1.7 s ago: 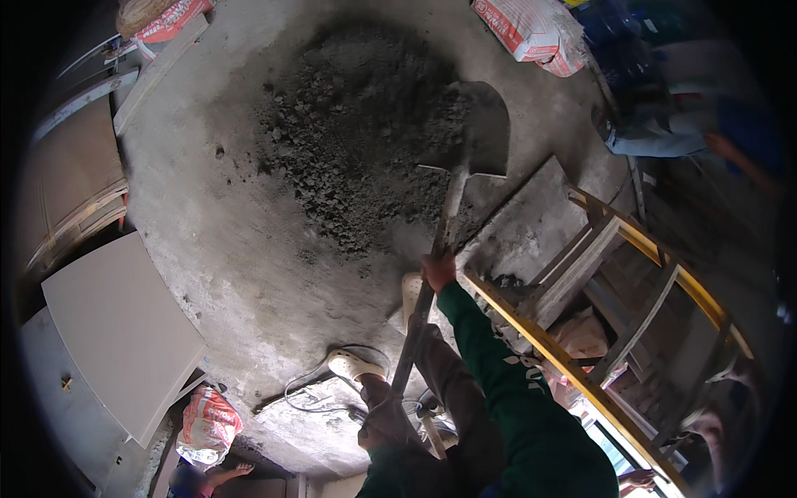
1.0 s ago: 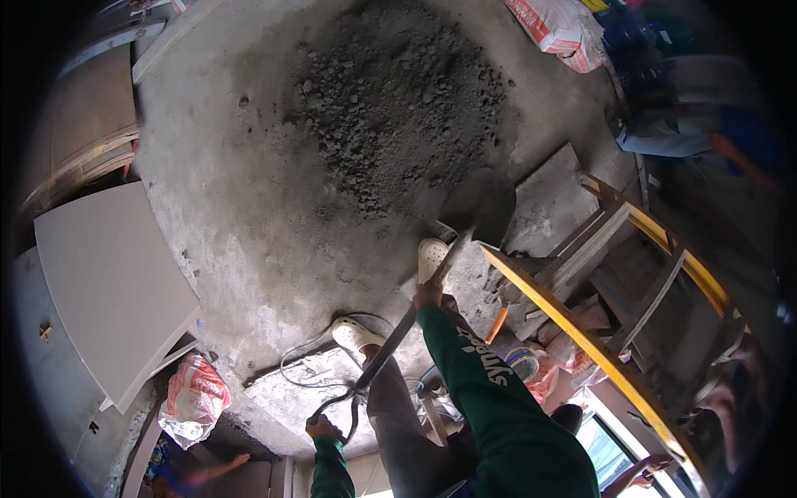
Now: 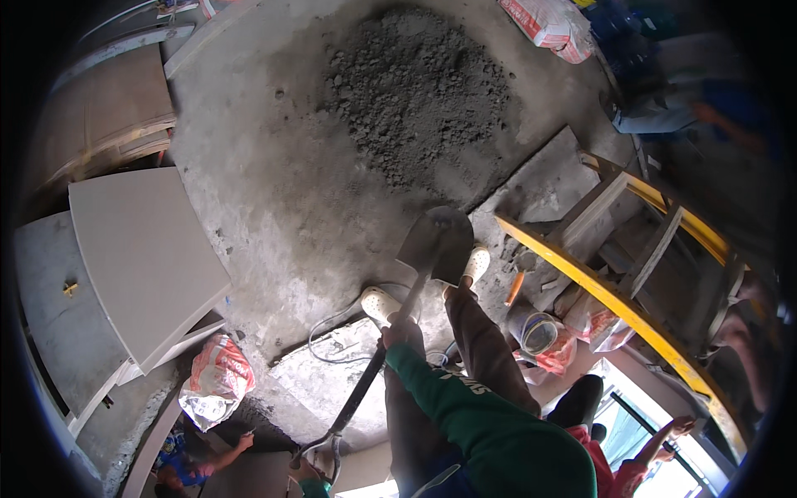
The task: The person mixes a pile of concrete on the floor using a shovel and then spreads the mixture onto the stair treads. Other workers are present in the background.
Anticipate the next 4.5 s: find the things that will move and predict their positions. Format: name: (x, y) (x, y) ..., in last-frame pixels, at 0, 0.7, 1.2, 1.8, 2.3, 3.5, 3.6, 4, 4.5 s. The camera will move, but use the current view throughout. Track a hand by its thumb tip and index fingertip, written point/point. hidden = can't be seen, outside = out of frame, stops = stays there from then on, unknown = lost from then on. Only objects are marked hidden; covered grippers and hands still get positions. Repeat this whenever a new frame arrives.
metal shovel with D-handle: (406, 309) (437, 211) (443, 243) (442, 271) (414, 312) (208, 80) (235, 12) outside outside
left hand: (303, 454)/(303, 455) (376, 385)/(379, 385) (374, 399)/(378, 394) (369, 399)/(371, 398) (326, 455)/(308, 439) (66, 349)/(53, 315) (75, 231)/(69, 202) (271, 89)/(279, 56) (70, 143)/(84, 112)
right hand: (392, 312)/(394, 318) (433, 208)/(438, 208) (428, 251)/(444, 246) (424, 274)/(434, 277) (397, 301)/(400, 308) (250, 130)/(261, 141) (260, 73)/(273, 84) (311, 28)/(309, 43) (202, 51)/(217, 58)

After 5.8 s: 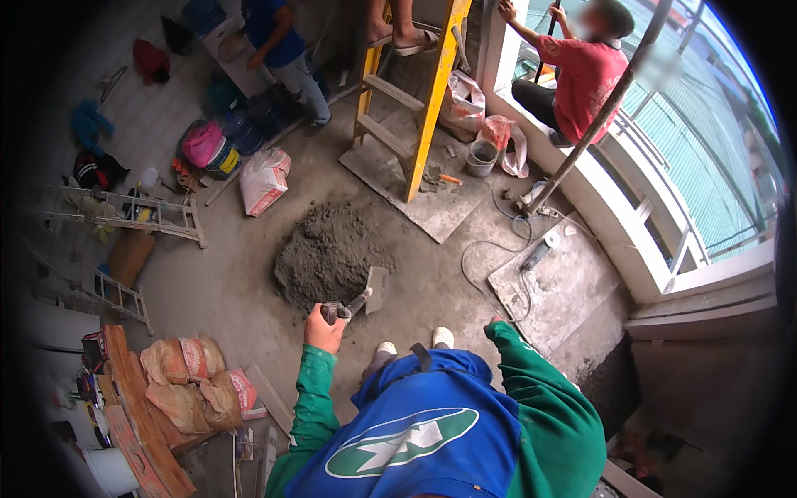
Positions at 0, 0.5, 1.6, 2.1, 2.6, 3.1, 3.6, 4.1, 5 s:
metal shovel with D-handle: (357, 303) (331, 308) (331, 306) (352, 291) (363, 297) (339, 304) (308, 314) (289, 323) (281, 324)
left hand: (340, 318)/(333, 310) (310, 307)/(307, 311) (325, 306)/(322, 306) (333, 282)/(329, 289) (337, 301)/(335, 306) (320, 314)/(320, 318) (295, 316)/(296, 320) (272, 325)/(274, 331) (267, 322)/(269, 328)
right hand: (483, 327)/(492, 325) (447, 364)/(451, 363) (442, 371)/(448, 369) (460, 351)/(468, 341) (448, 230)/(458, 207) (449, 341)/(453, 337) (435, 340)/(440, 336) (407, 335)/(413, 320) (412, 349)/(419, 341)

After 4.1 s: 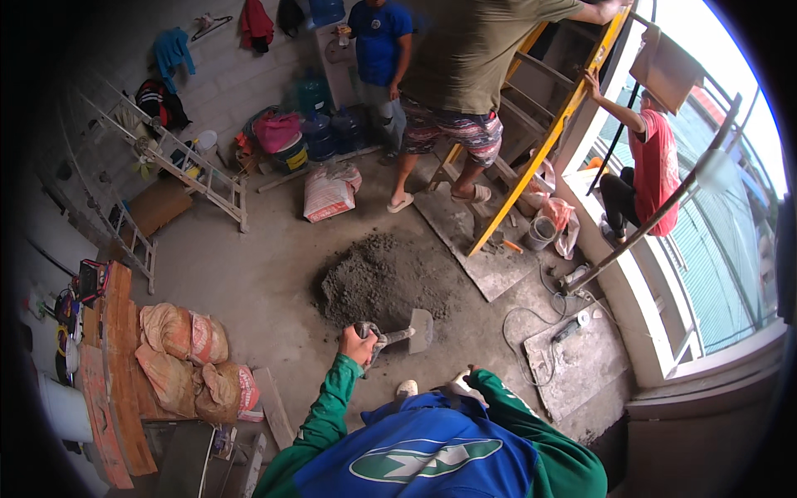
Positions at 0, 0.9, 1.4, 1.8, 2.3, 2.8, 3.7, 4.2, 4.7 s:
metal shovel with D-handle: (395, 336) (384, 335) (389, 333) (396, 334) (402, 335) (412, 337) (393, 331) (393, 317) (415, 310)
left hand: (373, 334)/(373, 341) (366, 330)/(366, 336) (379, 332)/(375, 337) (387, 333)/(383, 337) (388, 333)/(386, 339) (406, 336)/(400, 340) (391, 337)/(382, 337) (391, 317)/(382, 322) (412, 307)/(404, 306)
right hand: (462, 376)/(468, 363) (466, 389)/(471, 384) (457, 393)/(463, 387) (455, 399)/(461, 392) (458, 399)/(464, 394) (505, 325)/(516, 306) (332, 276)/(332, 268) (472, 367)/(477, 367) (424, 335)/(418, 317)

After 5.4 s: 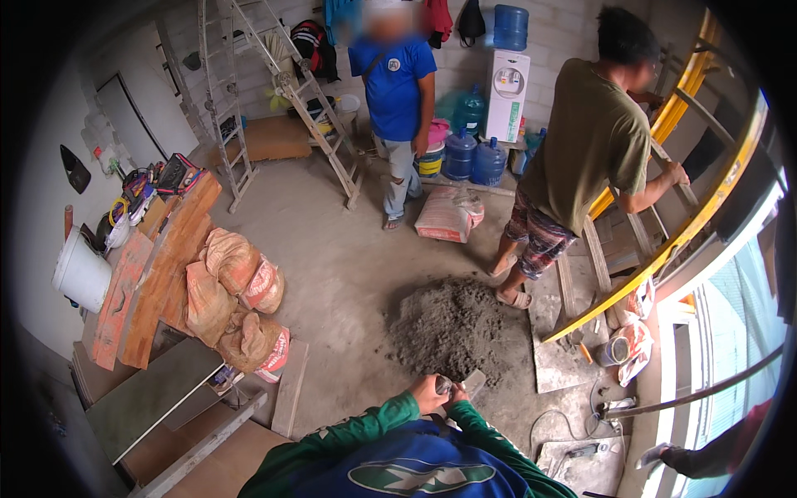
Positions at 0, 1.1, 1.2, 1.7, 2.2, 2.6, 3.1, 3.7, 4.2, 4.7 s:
metal shovel with D-handle: (458, 387) (423, 371) (414, 366) (396, 366) (403, 373) (405, 347) (466, 302) (476, 293) (485, 289) (477, 287)
left hand: (449, 393)/(444, 386) (402, 394)/(401, 385) (392, 393)/(391, 383) (372, 393)/(372, 384) (372, 393)/(370, 388) (354, 359)/(354, 349) (450, 291)/(449, 274) (461, 287)/(456, 273) stops
right hand: (439, 398)/(446, 384) (409, 384)/(412, 371) (401, 382)/(403, 368) (384, 383)/(383, 367) (382, 386)/(381, 370) (378, 358)/(381, 343) (565, 276)/(588, 251) unknown

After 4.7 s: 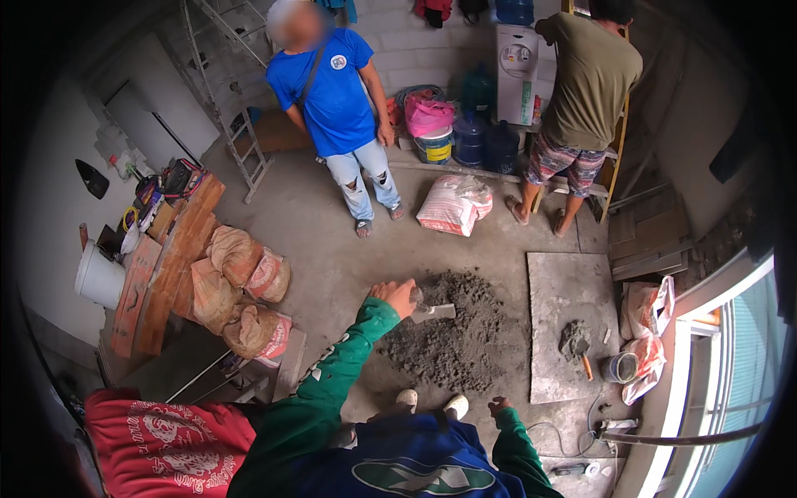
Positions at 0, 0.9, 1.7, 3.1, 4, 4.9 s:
metal shovel with D-handle: (426, 309) (410, 307) (413, 303) (420, 306) (405, 301) (413, 315)
left hand: (411, 304)/(409, 287) (416, 306)/(416, 289) (418, 308)/(417, 283) (423, 311)/(425, 281) (414, 306)/(415, 277) (405, 297)/(408, 270)
right hand: (488, 405)/(494, 401) (611, 367)/(638, 358) unknown

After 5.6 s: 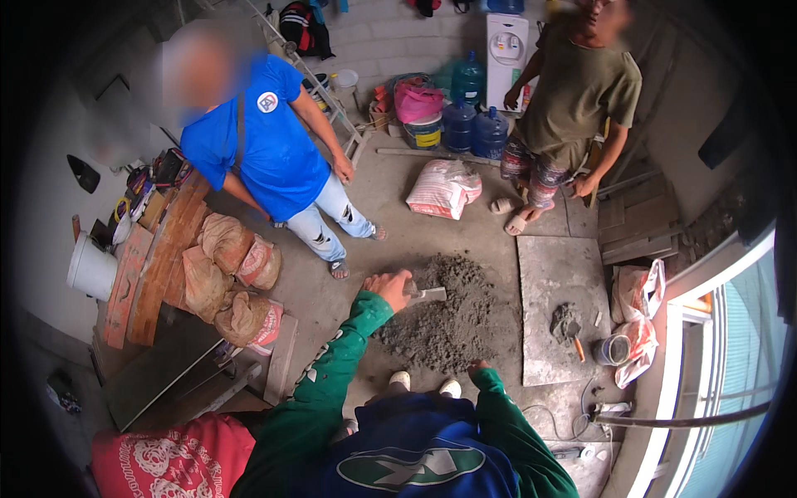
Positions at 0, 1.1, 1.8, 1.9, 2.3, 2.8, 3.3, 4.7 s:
metal shovel with D-handle: (420, 295) (390, 292) (389, 288) (392, 288) (398, 292) (399, 287) (395, 279) (401, 307)
left hand: (407, 297)/(406, 278) (396, 304)/(383, 291) (402, 280)/(391, 267) (405, 283)/(395, 268) (404, 295)/(393, 281) (415, 279)/(401, 268) (408, 276)/(396, 266) (385, 319)/(381, 306)
right hand: (468, 365)/(471, 361) (447, 402)/(453, 401) (422, 419)/(429, 419) (423, 414)/(430, 415) (410, 428)/(414, 429) (427, 415)/(432, 414) (434, 404)/(439, 407) (419, 426)/(421, 428)

